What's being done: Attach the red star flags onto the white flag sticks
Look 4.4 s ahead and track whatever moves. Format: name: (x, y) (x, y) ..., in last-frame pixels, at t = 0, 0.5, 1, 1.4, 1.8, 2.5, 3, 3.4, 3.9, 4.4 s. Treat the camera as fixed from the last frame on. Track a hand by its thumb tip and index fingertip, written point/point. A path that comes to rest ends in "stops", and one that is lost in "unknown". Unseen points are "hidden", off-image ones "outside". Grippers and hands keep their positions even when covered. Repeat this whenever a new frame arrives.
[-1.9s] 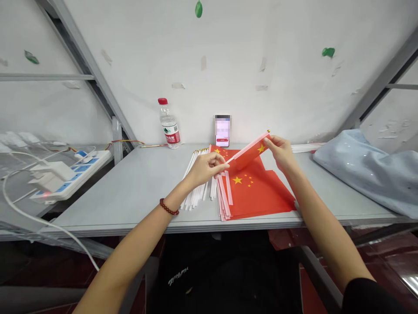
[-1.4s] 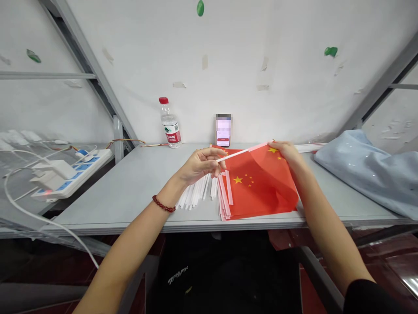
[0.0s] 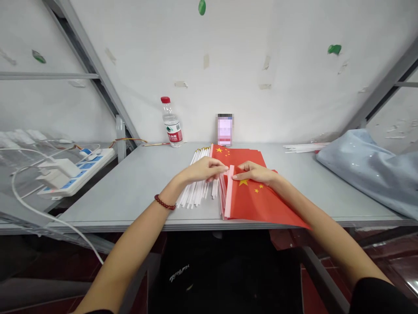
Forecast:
red star flag: (238, 157) (238, 157) (238, 157) (234, 159) (238, 155) (278, 161) (262, 193) (283, 224) (276, 208) (250, 194)
white flag stick: hidden hidden hidden (209, 166) (231, 148) (252, 148) (233, 155) (208, 154) (200, 176) hidden
left hand: (227, 169)/(222, 176) (216, 168)/(207, 174) (209, 173)/(207, 173) (208, 175)/(204, 173) (220, 164)/(215, 167) (225, 163)/(227, 160) (234, 179)/(237, 163) (213, 155)/(214, 156) (200, 166)/(204, 166) (231, 171)/(216, 175)
right hand: (233, 181)/(246, 181) (250, 169)/(252, 171) (253, 168)/(252, 171) (251, 167)/(249, 168) (250, 152)/(252, 143) (282, 133)/(284, 138) (232, 168)/(242, 172) (251, 216)/(252, 212) (238, 184)/(240, 187) (236, 170)/(238, 170)

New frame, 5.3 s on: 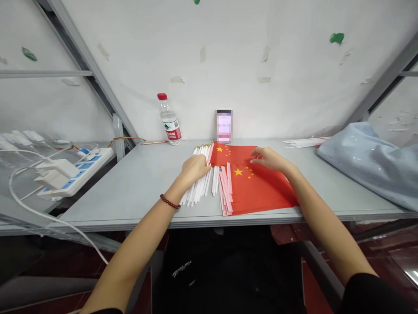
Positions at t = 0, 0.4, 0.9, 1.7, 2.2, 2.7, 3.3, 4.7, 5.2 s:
red star flag: (235, 154) (235, 154) (249, 155) (275, 163) (274, 163) (272, 167) (275, 199) (265, 190) (262, 190)
white flag stick: hidden (211, 164) (240, 151) (259, 156) (259, 151) (251, 151) (231, 166) (197, 173) hidden
left hand: (207, 167)/(206, 169) (212, 170)/(207, 171) (231, 167)/(223, 167) (227, 173)/(235, 164) (231, 181)/(239, 173) (230, 181)/(240, 167) (231, 163)/(235, 159) (204, 160)/(204, 163) (209, 170)/(207, 172)
right hand: (252, 161)/(251, 160) (251, 162)/(251, 162) (257, 139)/(257, 137) (286, 126)/(284, 132) (284, 129)/(284, 135) (270, 138)/(273, 144) (241, 179)/(247, 182) (242, 168)/(244, 169) (244, 170)/(239, 169)

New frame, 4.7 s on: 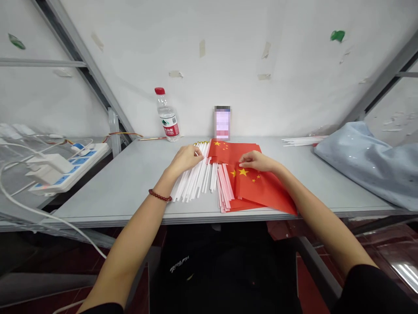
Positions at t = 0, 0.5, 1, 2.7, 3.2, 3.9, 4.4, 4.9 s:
red star flag: (235, 152) (235, 152) (235, 152) (205, 122) (199, 123) (224, 127) (254, 146) (232, 165)
white flag stick: hidden hidden (208, 161) (195, 125) (182, 134) (219, 126) (222, 133) (217, 148)
left hand: (203, 157)/(202, 160) (207, 167)/(205, 169) (203, 167)/(204, 168) (191, 144)/(184, 149) (184, 142)/(179, 147) (199, 145)/(192, 147) (189, 148)/(194, 145) (203, 171)/(208, 156)
right hand: (240, 165)/(242, 166) (242, 168)/(237, 166) (240, 164)/(234, 165) unknown

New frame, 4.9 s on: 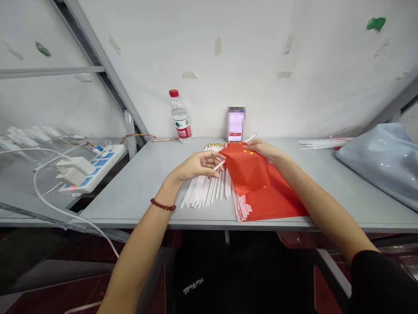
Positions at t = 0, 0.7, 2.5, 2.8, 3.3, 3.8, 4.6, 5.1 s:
red star flag: (247, 169) (251, 196) (269, 194) (269, 194) (269, 194) hidden hidden hidden
white flag stick: (234, 154) (223, 163) hidden hidden hidden hidden hidden hidden
red star flag: (248, 154) (248, 154) (248, 154) (241, 156) (278, 142) (257, 188) (277, 189) (270, 194)
white flag stick: hidden hidden (223, 164) (227, 154) (259, 135) (231, 167) (196, 176) (192, 176)
left hand: (219, 177)/(224, 161) (220, 157)/(227, 160) (222, 174)/(219, 178) (223, 166)/(220, 169) (222, 158)/(223, 156) (224, 184)/(239, 160) (204, 165)/(208, 165) (204, 168)/(205, 170)
right hand: (240, 148)/(246, 153) (231, 183)/(244, 180) (244, 170)/(245, 168) (248, 148)/(250, 140) (299, 113)/(296, 124) (232, 161)/(235, 170) (249, 165)/(260, 168) (245, 174)/(245, 179)

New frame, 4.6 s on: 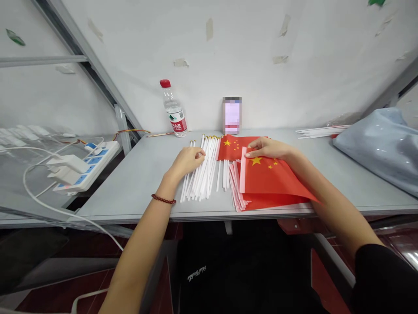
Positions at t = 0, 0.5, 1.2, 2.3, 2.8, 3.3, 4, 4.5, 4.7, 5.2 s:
red star flag: (274, 178) (267, 184) (268, 184) (268, 184) (268, 184) (268, 184) (268, 184) hidden hidden hidden
red star flag: (239, 147) (239, 147) (239, 147) (239, 147) (239, 145) (256, 144) (270, 146) (276, 196) (288, 210) (281, 185)
white flag stick: hidden hidden hidden (217, 158) (218, 150) (240, 138) (243, 133) (224, 169) (205, 157) (196, 169)
left hand: (200, 158)/(205, 159) (201, 161)/(202, 164) (198, 160)/(197, 157) (217, 168)/(212, 172) (216, 162)/(212, 165) (226, 155)/(222, 157) (209, 149)/(218, 144) (227, 165)/(232, 163) (199, 139)/(201, 137) (201, 155)/(203, 153)
right hand: (245, 156)/(257, 159) (242, 165)/(242, 171) (239, 165)/(243, 170) (238, 159)/(237, 163) (237, 157)/(236, 159) (260, 121)/(261, 124) (269, 121)/(277, 129) (228, 177)/(243, 179) (243, 200)/(253, 197) (243, 163)/(259, 162)

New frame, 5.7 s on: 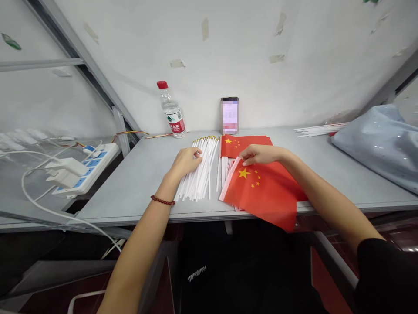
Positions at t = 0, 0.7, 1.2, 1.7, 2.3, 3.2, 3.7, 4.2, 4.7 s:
red star flag: (261, 192) (266, 184) (267, 182) (267, 182) (267, 182) hidden hidden hidden hidden
red star flag: (246, 144) (246, 144) (246, 144) (246, 144) (244, 135) (259, 176) (280, 204) (276, 180) (271, 183)
white flag stick: hidden hidden hidden hidden (234, 139) (234, 154) (236, 159) (183, 171) (182, 172)
right hand: (245, 165)/(254, 161) (246, 163)/(243, 166) (242, 150)/(242, 155) (242, 147)/(241, 153) (253, 126)/(256, 117) (236, 149)/(242, 156) (234, 190)/(249, 186) (243, 156)/(250, 161) (240, 159)/(252, 160)

